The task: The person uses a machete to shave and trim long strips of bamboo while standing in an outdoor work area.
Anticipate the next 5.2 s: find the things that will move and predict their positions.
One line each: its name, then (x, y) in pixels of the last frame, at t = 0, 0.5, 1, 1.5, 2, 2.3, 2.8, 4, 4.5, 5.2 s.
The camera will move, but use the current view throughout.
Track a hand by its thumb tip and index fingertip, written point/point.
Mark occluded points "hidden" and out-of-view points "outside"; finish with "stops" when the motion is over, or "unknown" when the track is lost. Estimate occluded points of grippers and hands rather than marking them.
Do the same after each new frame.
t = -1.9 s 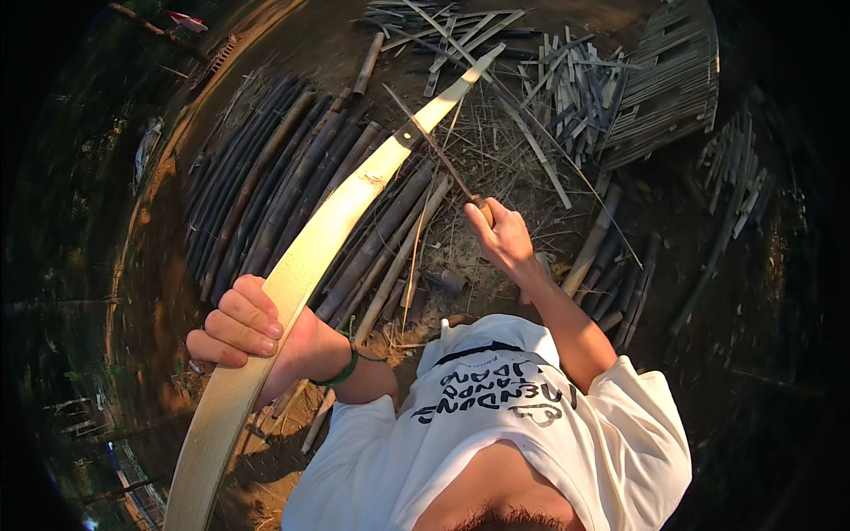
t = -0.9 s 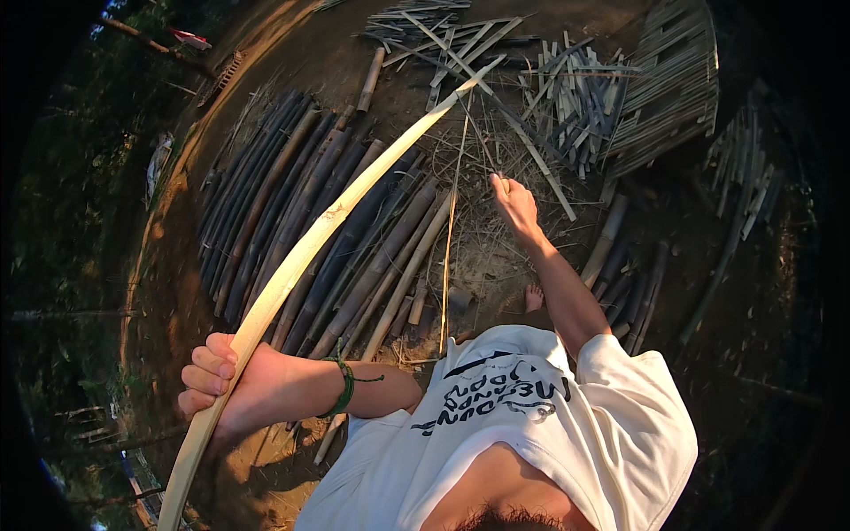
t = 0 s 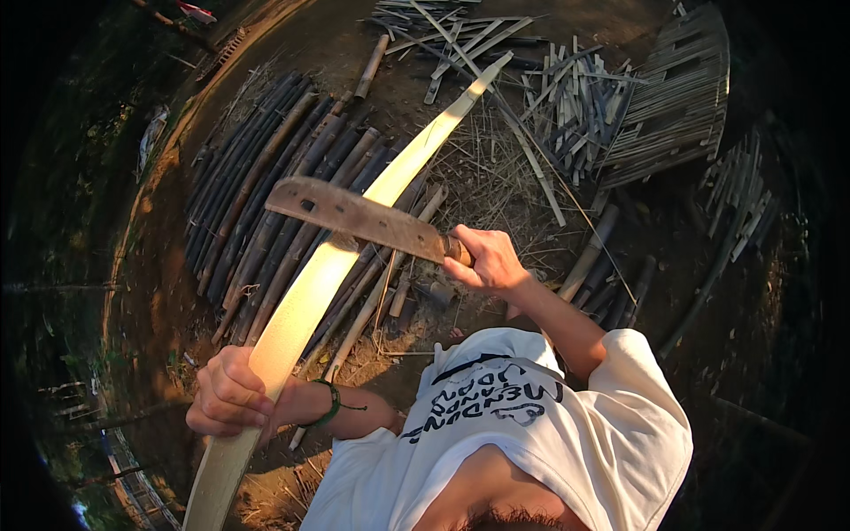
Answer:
machete with perforated blade: (369, 222) (494, 133) (522, 121) (374, 241) (362, 255) (441, 171) (475, 162) (358, 197) (319, 259) (433, 149)
long split bamboo strip: (339, 250) (383, 217) (384, 222) (330, 262) (317, 282) (341, 253) (329, 255) (302, 235) (318, 228) (329, 239)
left hand: (211, 427)/(235, 423) (194, 464)/(229, 463) (204, 513)/(228, 501) (223, 402)/(246, 408) (207, 417)/(244, 402) (195, 434)/(226, 413) (194, 419)/(218, 413) (179, 428)/(191, 381) (195, 440)/(207, 386) (195, 512)/(202, 473)
right hand: (449, 244)/(472, 239) (500, 164)/(516, 175) (536, 146)/(540, 166) (443, 294)/(467, 285) (433, 314)/(450, 297) (460, 227)/(476, 236) (488, 192)/(503, 204) (397, 249)/(422, 252) (385, 287)/(413, 267) (461, 188)/(482, 189)

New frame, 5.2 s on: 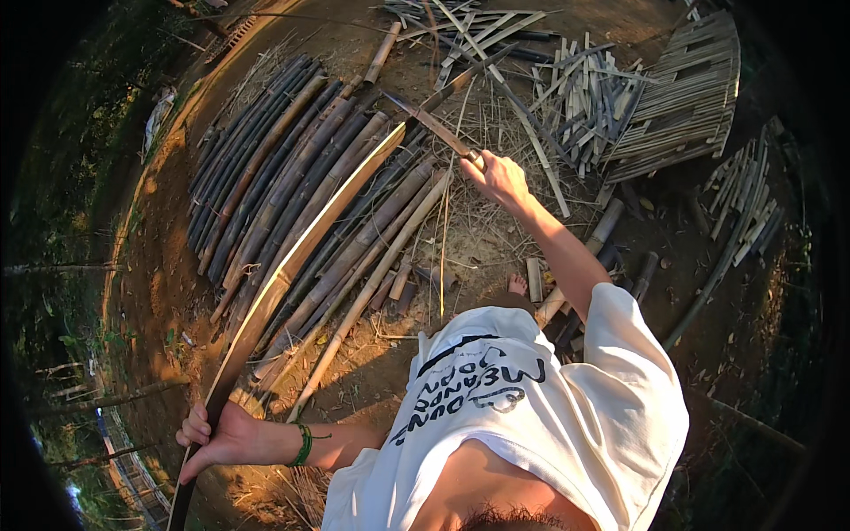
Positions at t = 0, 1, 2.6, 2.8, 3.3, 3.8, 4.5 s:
machete with perforated blade: (438, 129) (412, 163) (386, 208) (377, 223) (377, 245) (377, 183) (426, 245)
long split bamboo strip: (332, 210) (329, 266) (306, 363) (302, 383) (345, 335) (336, 297) (352, 297)
left hand: (181, 486)/(190, 445) (198, 528)/(193, 497) (299, 339)/(309, 297) (315, 390)/(300, 351) outside (249, 475)/(249, 456) (300, 357)/(314, 348)
right hand: (465, 167)/(485, 169) (380, 194)/(390, 195) (387, 261)/(391, 256) (381, 258)/(386, 250) (378, 279)/(385, 277) (390, 227)/(401, 222) (449, 279)/(453, 273)

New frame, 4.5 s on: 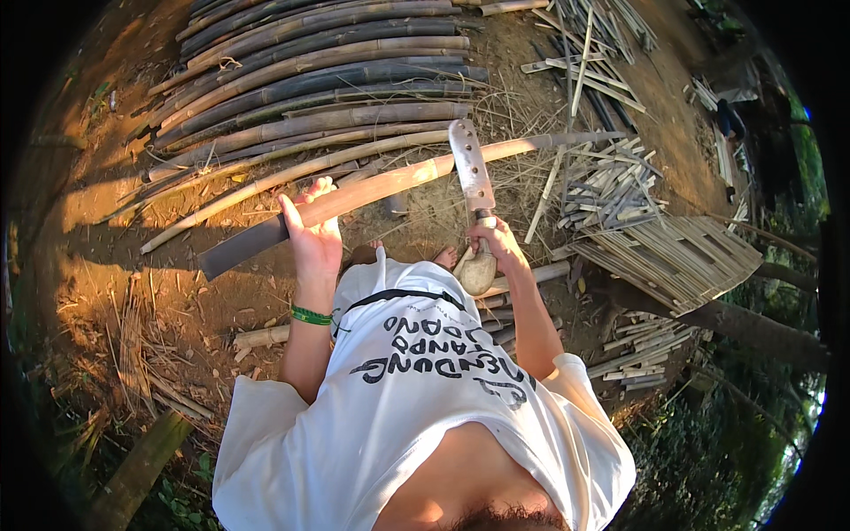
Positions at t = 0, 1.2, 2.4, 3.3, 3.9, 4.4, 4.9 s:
machete with perforated blade: (475, 186) (439, 203) (471, 181) (470, 180) (520, 148) (481, 137) (442, 134)
long split bamboo strip: (398, 179) (387, 183) (401, 165) (398, 165) (404, 183) (407, 172) (410, 164)
left hand: (277, 198)/(306, 199) (280, 193)/(304, 204) (271, 179)/(294, 191) (276, 173)/(300, 188) (156, 267)/(175, 266) (122, 332)/(132, 278) (307, 176)/(332, 158)
right hand: (470, 229)/(475, 226) (463, 253)/(465, 243) (464, 229)/(468, 221) (466, 234)/(471, 227) (491, 170)/(496, 170) (447, 157)/(460, 156) (411, 171)/(422, 162)

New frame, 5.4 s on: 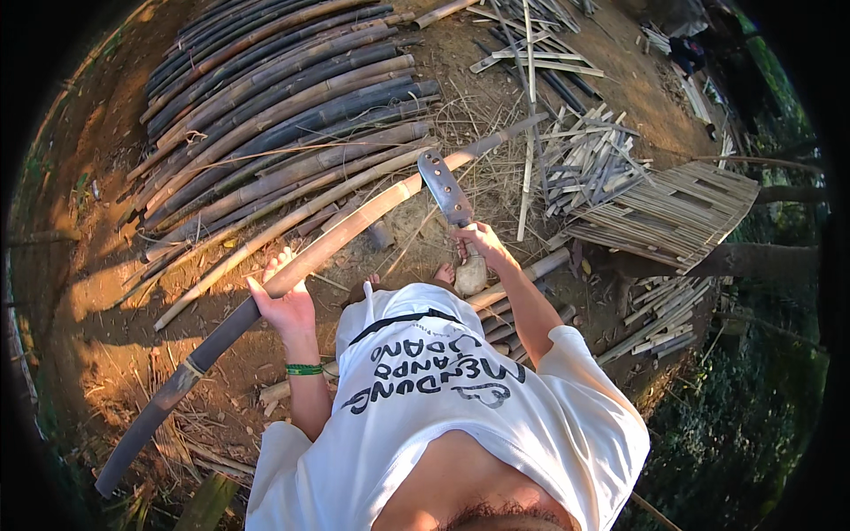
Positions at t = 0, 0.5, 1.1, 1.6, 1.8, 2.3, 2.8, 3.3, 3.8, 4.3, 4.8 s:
machete with perforated blade: (453, 203) (422, 210) (409, 228) (421, 225) (438, 209) (427, 216) (428, 216) (432, 215) (421, 230) (404, 222) (460, 191)
long split bamboo strip: (345, 231) (332, 251) (328, 260) (330, 254) (332, 252) (328, 254) (328, 254) (327, 253) (326, 253) (329, 243) (343, 231)
left hand: (245, 281)/(270, 264) (243, 297)/(262, 290) (250, 298)/(265, 296) (252, 287)/(273, 289) (252, 289)/(272, 291) (247, 291)/(267, 292) (248, 290)/(268, 291) (244, 293)/(265, 293) (245, 290)/(263, 289) (249, 271)/(269, 280) (239, 282)/(260, 274)
right hand: (455, 234)/(461, 234) (446, 243)/(450, 242) (447, 255)/(447, 253) (450, 260)/(455, 260) (446, 249)/(449, 250) (448, 253)/(451, 254) (445, 254)/(449, 254) (450, 256)/(453, 256) (443, 272)/(447, 271) (434, 251)/(439, 257) (467, 236)/(480, 221)

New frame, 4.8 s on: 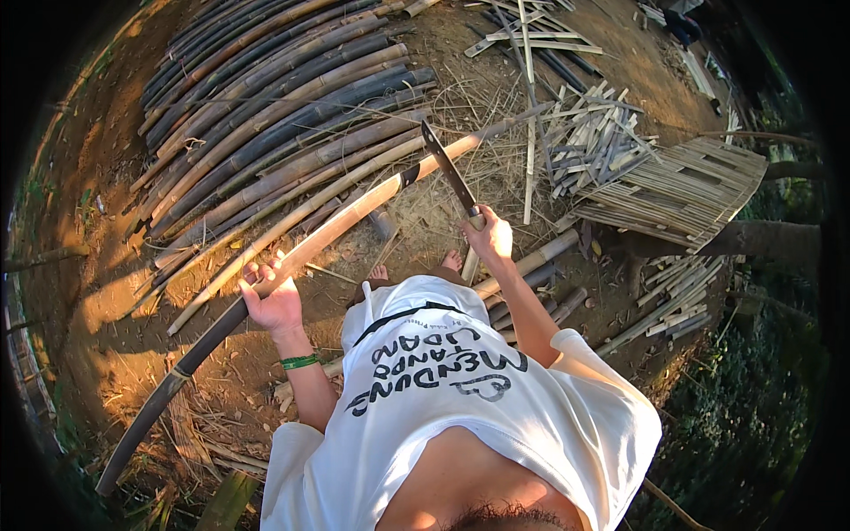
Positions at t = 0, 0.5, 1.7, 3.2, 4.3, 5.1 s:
machete with perforated blade: (456, 179) (388, 172) (526, 141) (491, 176) (511, 151) (537, 160)
long split bamboo strip: (335, 227) (345, 206) (392, 168) (410, 132) (446, 138) (409, 129)
left hand: (235, 284)/(255, 275) (155, 376)/(209, 348) (85, 390)/(130, 392) (71, 419)/(43, 301) unknown
right hand: (465, 225)/(479, 209) (436, 231)/(451, 221) (529, 158)/(531, 163) (472, 215)/(476, 214) (504, 181)/(493, 199) (536, 164)/(527, 185)

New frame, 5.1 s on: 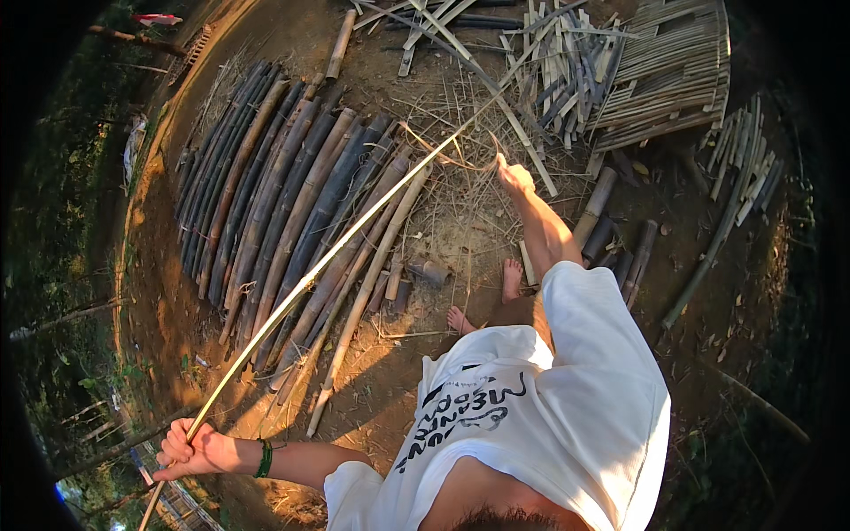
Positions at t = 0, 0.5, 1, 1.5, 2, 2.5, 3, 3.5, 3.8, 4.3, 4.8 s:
machete with perforated blade: (498, 149) (353, 240) (307, 272) (386, 199) (426, 164) (446, 134) (413, 187) (435, 146) (484, 123) (432, 156) (487, 120)
long split bamboo strip: (332, 255) (299, 297) (284, 323) (300, 285) (333, 243) (342, 235) (342, 241) (349, 237) (361, 241) (355, 241) (352, 243)
left hand: (157, 480)/(179, 463) (164, 488)/(172, 474) (163, 486)/(182, 473) (162, 480)/(177, 465) (146, 480)/(165, 467) (141, 476)/(164, 470) (146, 497)/(165, 486) (148, 491)/(167, 478) (156, 495)/(176, 486) (154, 494)/(168, 476) (165, 493)/(174, 467)
right hand: (498, 155)/(508, 178) (400, 293)/(418, 280) (361, 319)/(391, 301) (412, 242)/(434, 245) (449, 196)/(468, 199) (465, 156)/(484, 158) (453, 223)/(474, 225) (462, 174)/(480, 180) (498, 146)/(511, 166) (466, 182)/(484, 186) (486, 147)/(499, 166)

